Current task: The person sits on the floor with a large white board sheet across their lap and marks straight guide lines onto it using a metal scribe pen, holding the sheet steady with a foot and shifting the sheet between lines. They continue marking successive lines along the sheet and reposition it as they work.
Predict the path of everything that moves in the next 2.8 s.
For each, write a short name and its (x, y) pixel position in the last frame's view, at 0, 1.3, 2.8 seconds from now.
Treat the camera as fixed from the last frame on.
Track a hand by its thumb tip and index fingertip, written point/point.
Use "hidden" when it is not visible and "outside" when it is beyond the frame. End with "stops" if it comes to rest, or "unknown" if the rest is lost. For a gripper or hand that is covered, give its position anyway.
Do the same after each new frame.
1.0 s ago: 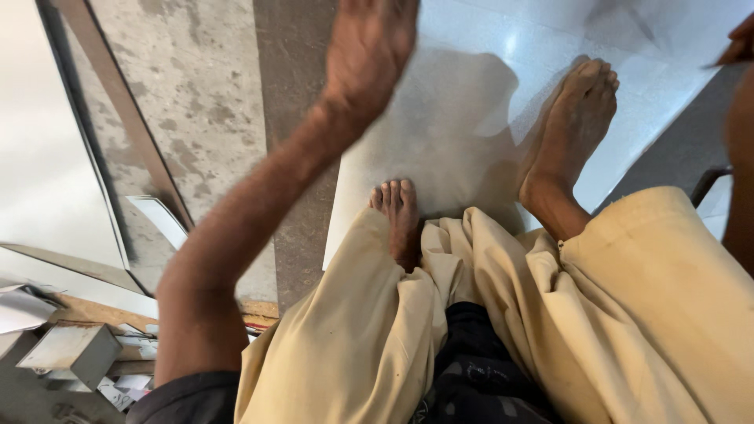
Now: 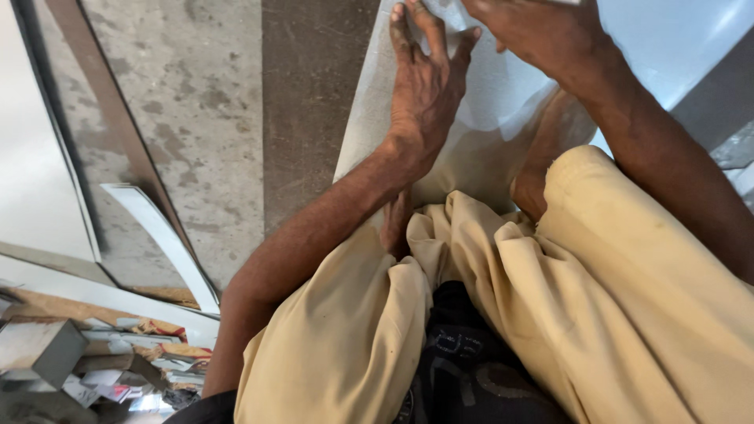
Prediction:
metal scribe pen: (558, 2) (641, 162) (705, 30)
large white board sheet: (507, 100) (507, 100) (474, 94)
left hand: (428, 86)/(469, 24) (428, 97)/(453, 27) unknown
right hand: (482, 16)/outside (627, 133)/(640, 151) (659, 31)/(672, 33)

